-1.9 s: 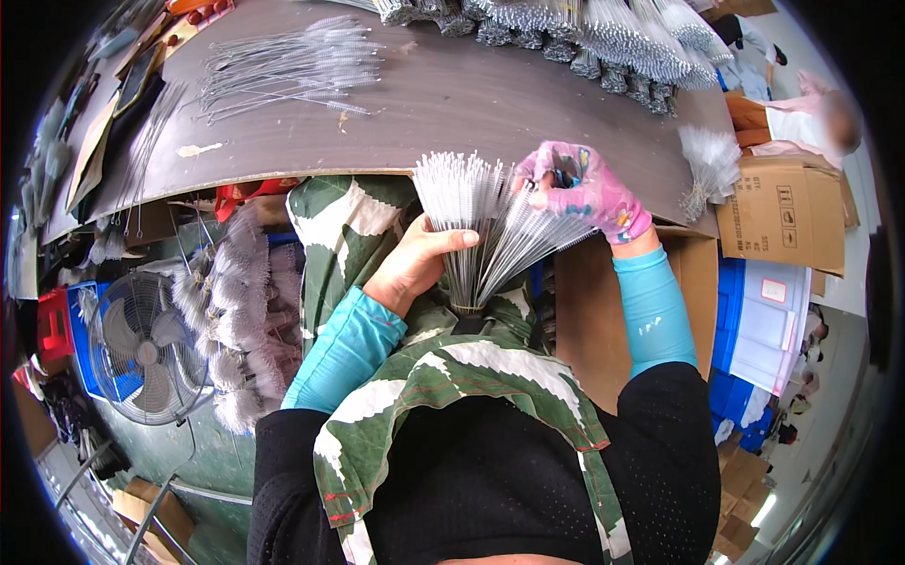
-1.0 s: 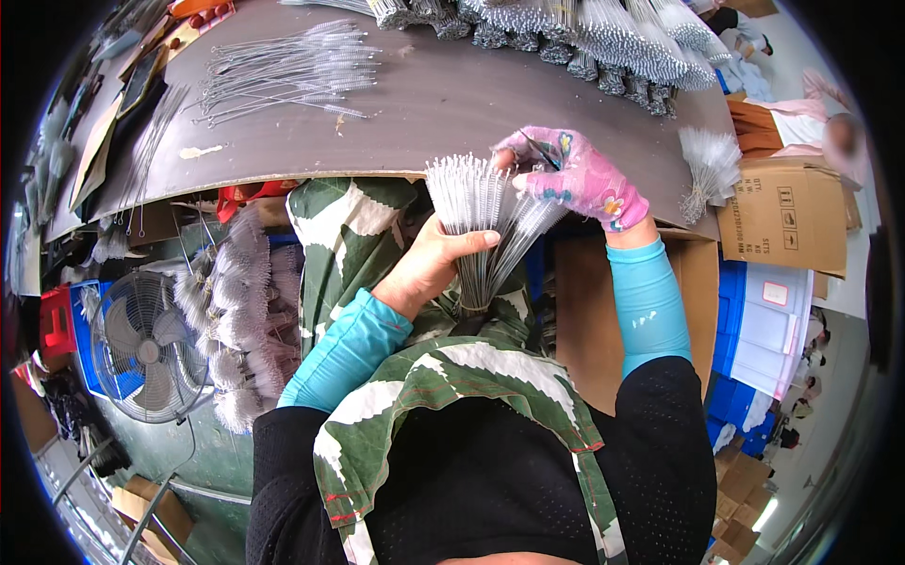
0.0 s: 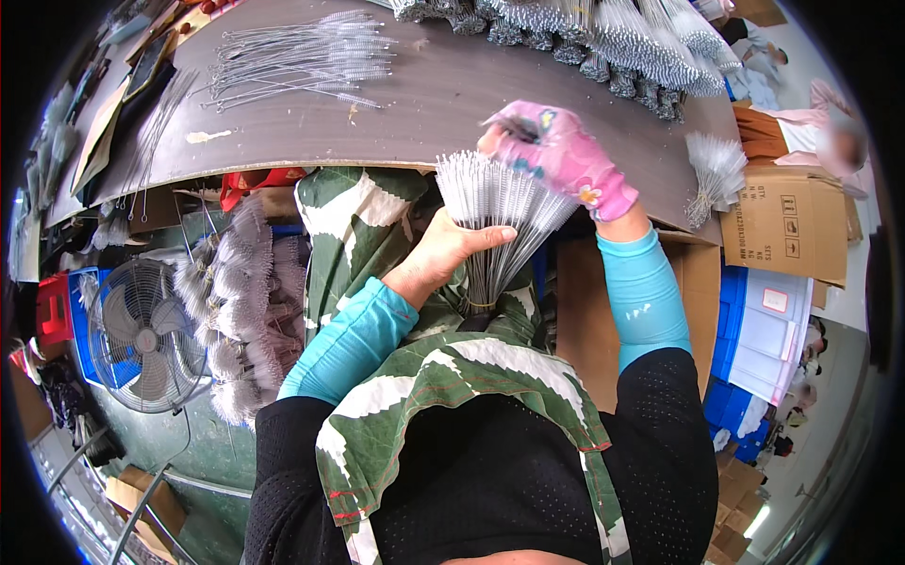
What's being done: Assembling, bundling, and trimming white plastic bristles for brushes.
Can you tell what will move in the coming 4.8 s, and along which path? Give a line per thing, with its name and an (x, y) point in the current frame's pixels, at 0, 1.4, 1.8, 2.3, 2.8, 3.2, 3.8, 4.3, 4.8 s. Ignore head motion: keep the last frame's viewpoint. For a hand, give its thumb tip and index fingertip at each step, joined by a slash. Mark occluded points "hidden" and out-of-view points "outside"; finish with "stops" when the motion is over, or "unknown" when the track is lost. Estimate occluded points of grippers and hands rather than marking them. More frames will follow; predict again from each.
small dark thread snips: (516, 129) (523, 158) (526, 143) (534, 161) (529, 160) (513, 150) (523, 154) (517, 159) (512, 164)
left hand: (511, 235)/(509, 203) (490, 233)/(497, 208) (499, 233)/(506, 208) (483, 232)/(489, 207) (489, 233)/(492, 203) (492, 231)/(495, 204) (501, 226)/(502, 204) (496, 224)/(499, 207) (494, 219)/(498, 208)
right hand: (486, 148)/(494, 138) (514, 182)/(507, 165) (508, 177)/(497, 151) (522, 182)/(513, 158) (515, 189)/(503, 158) (504, 180)/(490, 147) (507, 177)/(503, 162) (513, 149)/(499, 145) (520, 183)/(516, 146)

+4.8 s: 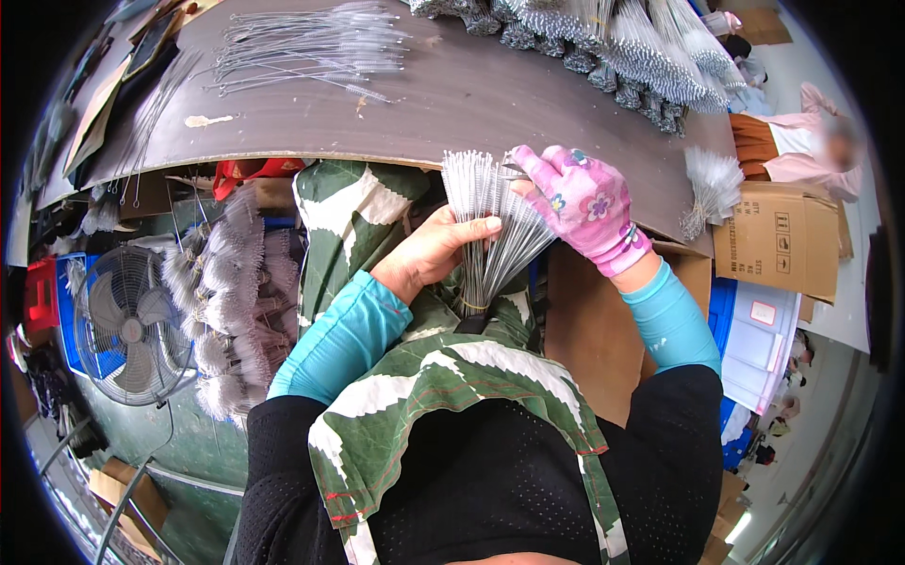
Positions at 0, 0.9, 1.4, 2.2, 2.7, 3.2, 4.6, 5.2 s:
small dark thread snips: (518, 169) (513, 167) (484, 159) (442, 148) (454, 150) stops
left hand: (496, 223)/(499, 212) (497, 226)/(499, 213) (469, 230)/(472, 212) (465, 227)/(465, 203) (463, 230)/(470, 204) (463, 232)/(462, 196) stops
right hand: (524, 189)/(523, 151) (519, 179)/(517, 157) (469, 152)/(480, 123) (437, 179)/(444, 147) (457, 173)/(448, 143) (459, 178)/(452, 153) (462, 185)/(448, 153) (462, 186)/(453, 156)

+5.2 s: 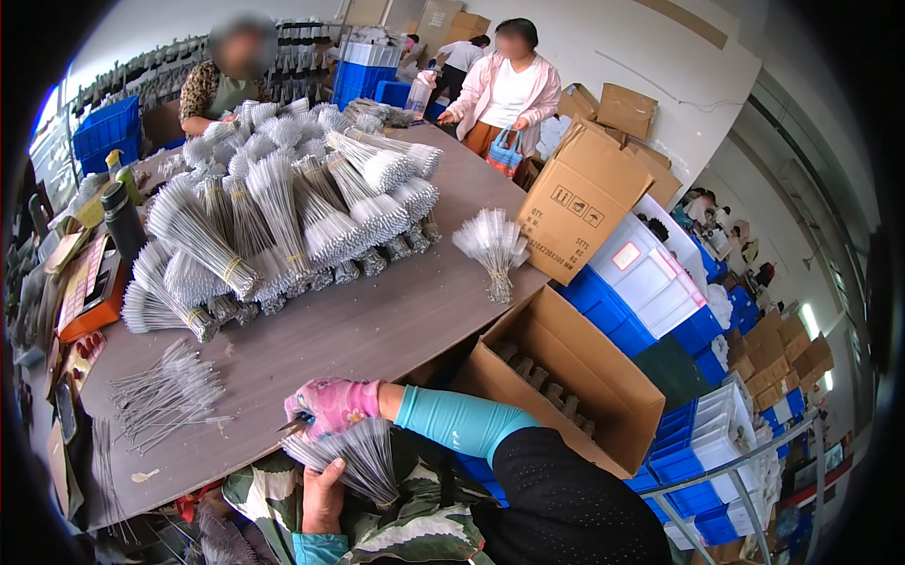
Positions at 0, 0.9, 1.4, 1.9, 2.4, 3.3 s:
left hand: (340, 462)/(327, 433) (307, 466)/(323, 440) (322, 458)/(330, 438) (336, 458)/(329, 436) unknown

